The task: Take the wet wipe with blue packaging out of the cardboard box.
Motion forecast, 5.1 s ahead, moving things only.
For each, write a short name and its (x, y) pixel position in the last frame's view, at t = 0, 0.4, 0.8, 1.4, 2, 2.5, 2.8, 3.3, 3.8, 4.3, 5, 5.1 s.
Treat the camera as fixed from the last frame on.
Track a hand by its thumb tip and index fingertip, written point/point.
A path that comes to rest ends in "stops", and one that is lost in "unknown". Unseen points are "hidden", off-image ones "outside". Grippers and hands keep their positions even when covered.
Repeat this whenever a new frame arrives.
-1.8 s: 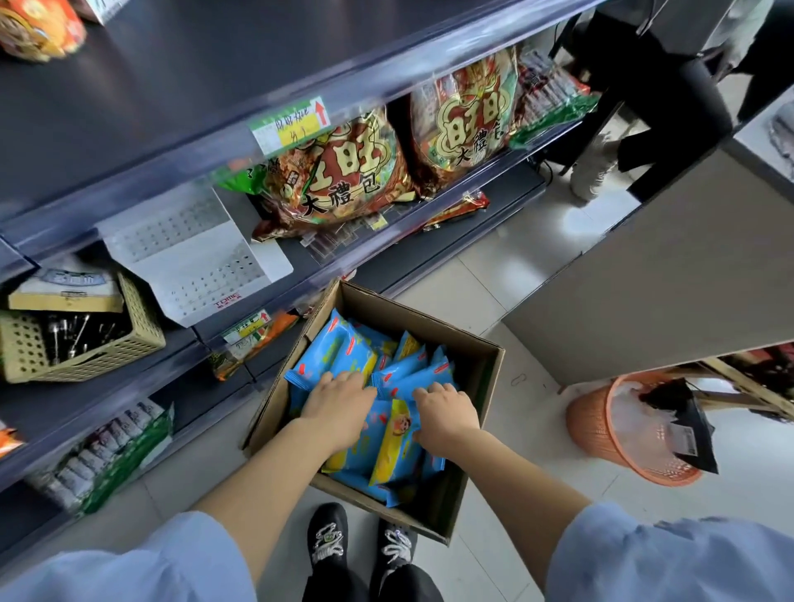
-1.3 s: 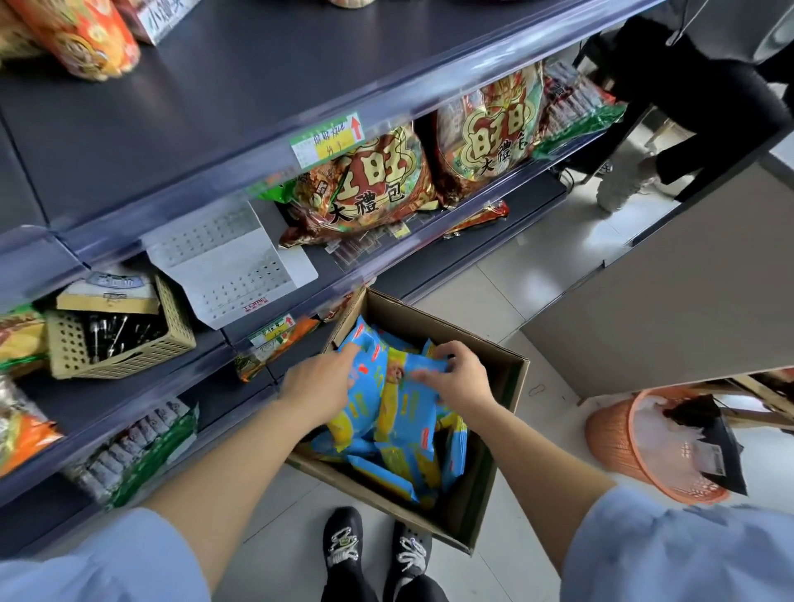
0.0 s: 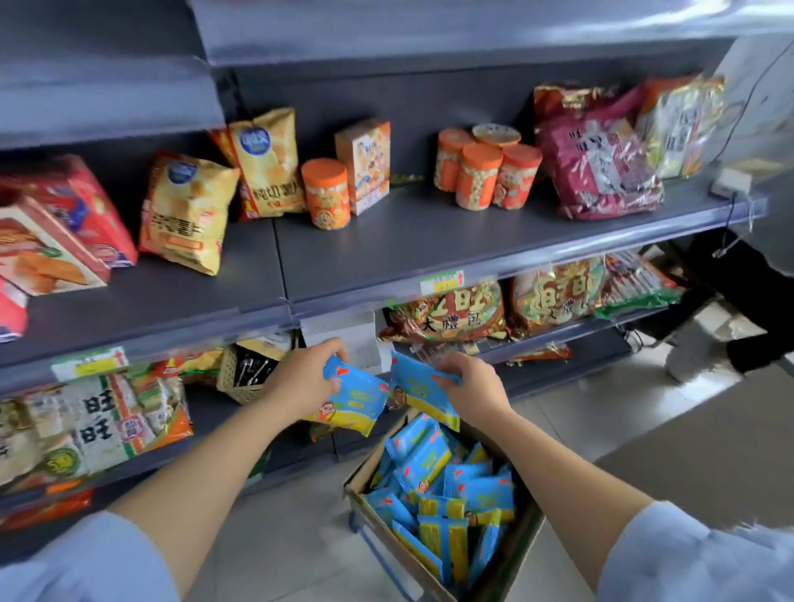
blue and yellow wet wipe pack: (350, 397) (215, 374) outside outside outside outside outside outside outside outside outside outside
blue and yellow wet wipe pack: (426, 390) (335, 352) (147, 267) outside outside outside outside outside outside outside hidden hidden
left hand: (337, 381)/(344, 366) (201, 347)/(215, 331) outside outside outside outside outside outside outside outside outside outside
right hand: (438, 374)/(436, 365) (353, 319)/(352, 313) (194, 226)/(184, 217) outside outside outside outside outside outside outside outside outside

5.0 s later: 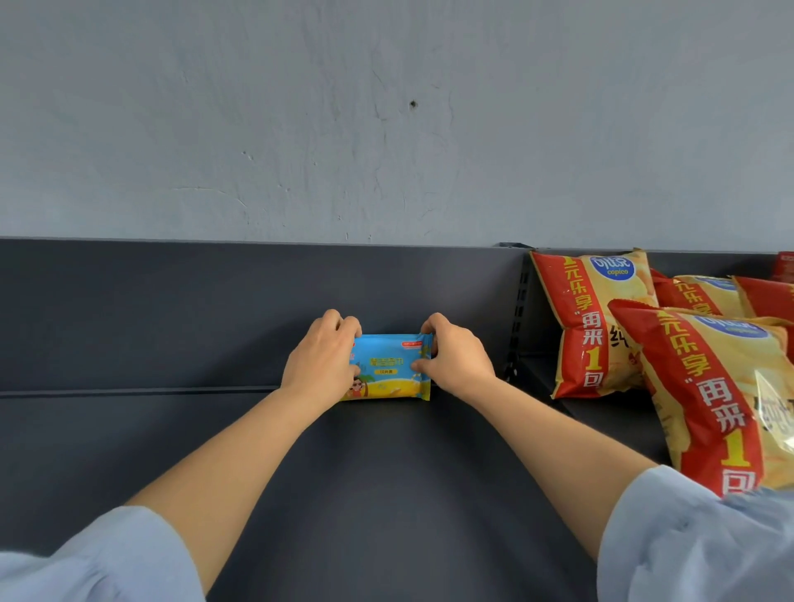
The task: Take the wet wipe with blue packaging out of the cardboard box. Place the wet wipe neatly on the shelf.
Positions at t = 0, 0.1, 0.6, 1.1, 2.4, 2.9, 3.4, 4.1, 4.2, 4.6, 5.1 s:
left hand: (360, 363)/(356, 332) (357, 366)/(353, 333) (343, 380)/(348, 322) (343, 484)/(352, 390) outside unknown
right hand: (413, 362)/(423, 332) (414, 362)/(426, 329) (423, 376)/(436, 330) (480, 483)/(484, 410) unknown

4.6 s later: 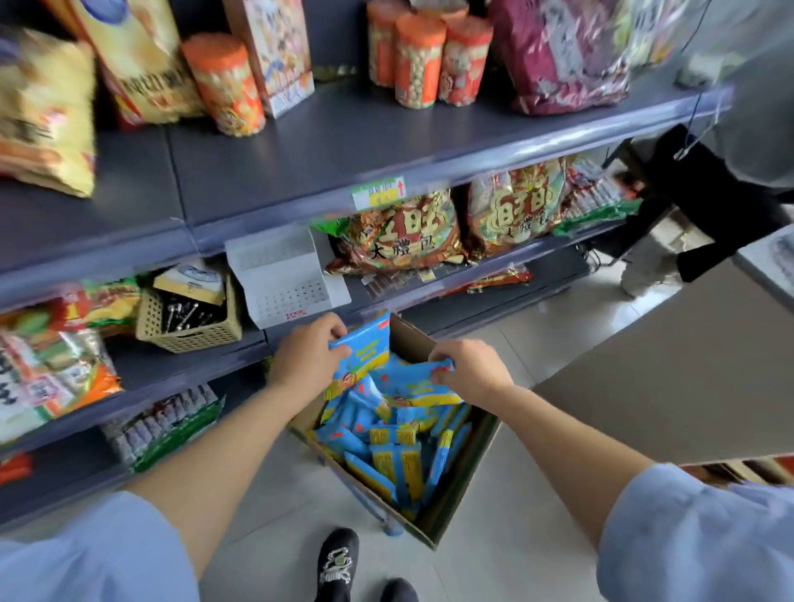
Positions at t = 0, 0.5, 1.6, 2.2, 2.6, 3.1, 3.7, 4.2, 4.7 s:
blue and yellow wet wipe pack: (359, 355) (169, 246) hidden outside outside outside outside outside outside
blue and yellow wet wipe pack: (416, 384) (271, 293) outside outside outside outside outside outside outside
left hand: (347, 344)/(341, 335) (99, 224)/(117, 212) unknown
right hand: (430, 373)/(431, 361) (297, 264)/(292, 252) unknown

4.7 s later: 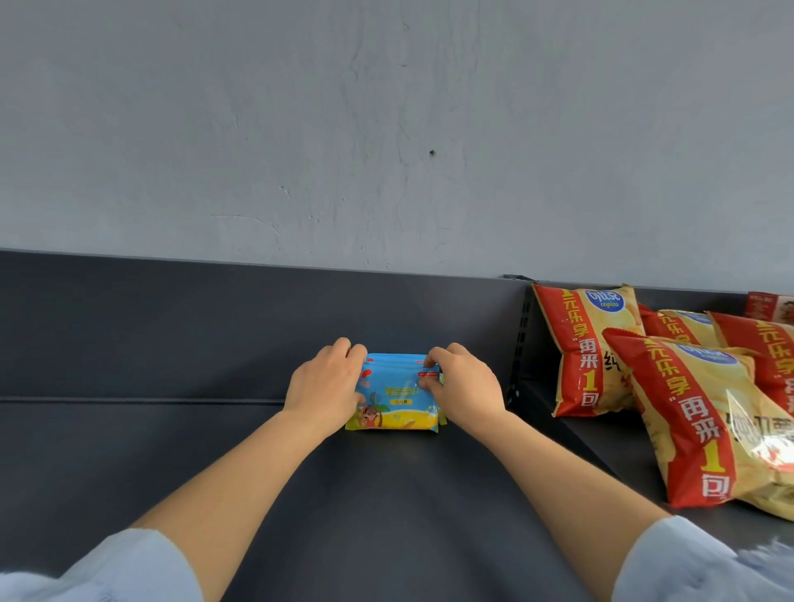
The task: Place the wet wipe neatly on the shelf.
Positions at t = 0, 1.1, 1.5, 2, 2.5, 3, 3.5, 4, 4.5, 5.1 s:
blue and yellow wet wipe pack: (396, 398) (399, 379) stops
left hand: (369, 390)/(363, 353) (588, 531)/(567, 470) outside outside outside outside outside outside outside outside
right hand: (419, 371)/(426, 358) (651, 565)/(648, 495) outside outside outside outside outside outside outside outside

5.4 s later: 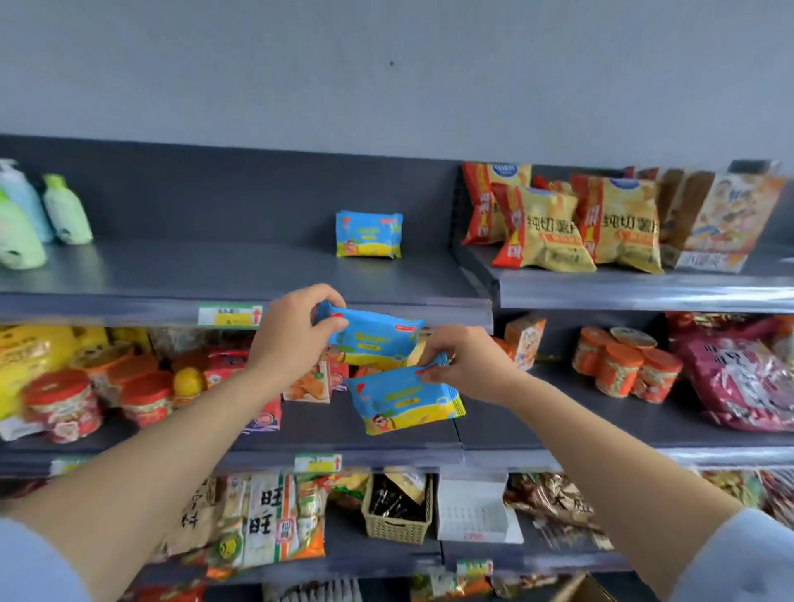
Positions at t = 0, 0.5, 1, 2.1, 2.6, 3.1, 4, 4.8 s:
blue and yellow wet wipe pack: (371, 336) (350, 242) (365, 227) (371, 231) (366, 224) (366, 222) hidden hidden
blue and yellow wet wipe pack: (406, 397) (370, 293) (387, 254) (381, 246) (369, 244) stops
left hand: (341, 318)/(341, 314) (323, 222)/(321, 215) (343, 210)/(344, 205) (353, 222)/(351, 218) (329, 226)/(345, 214) (344, 232)/(343, 213) (337, 250)/(335, 215) (383, 318)/(380, 296)
right hand: (420, 377)/(421, 367) (391, 274)/(396, 266) (401, 236)/(404, 232) (395, 232)/(398, 229) (382, 229)/(385, 225) (380, 229)/(382, 219) (401, 246)/(408, 221) (476, 337)/(485, 311)

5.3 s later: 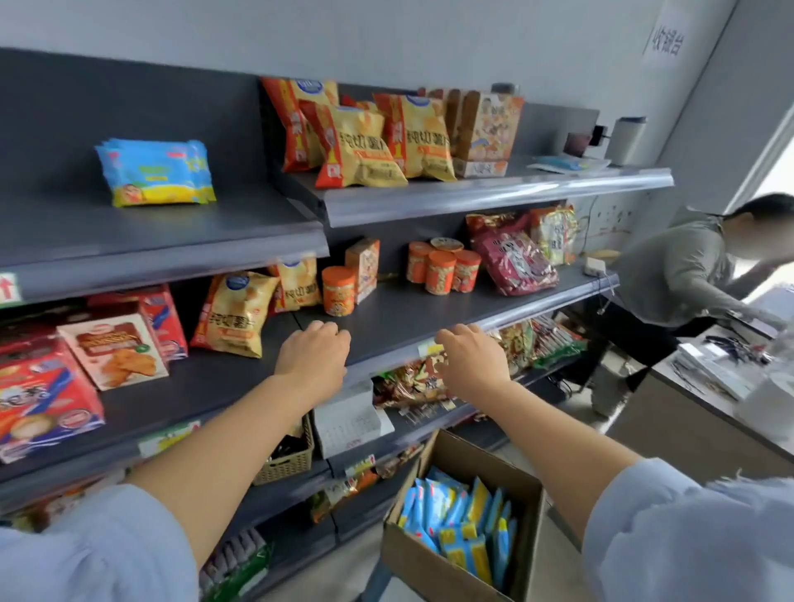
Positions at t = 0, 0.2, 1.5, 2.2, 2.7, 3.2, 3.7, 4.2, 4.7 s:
blue and yellow wet wipe pack: hidden hidden (422, 503) (436, 489) (367, 423) (230, 364) (141, 256) (156, 190) (151, 196)
blue and yellow wet wipe pack: hidden hidden (439, 502) (452, 465) (419, 400) (287, 331) (172, 210) (178, 170) (174, 170)
left hand: (348, 360)/(341, 344) (390, 395)/(393, 382) (417, 530)/(420, 530) (423, 465)/(426, 462) (352, 403)/(359, 398) (192, 338)/(197, 333) (68, 214)/(69, 212) (98, 148)/(98, 147) (103, 159)/(115, 155)
right hand: (438, 356)/(439, 340) (474, 393)/(470, 377) (445, 505)/(440, 479) (454, 458)/(449, 451) (418, 385)/(416, 379) (306, 313)/(303, 306) (206, 188)/(206, 177) (208, 156)/(208, 146) (197, 161)/(201, 152)

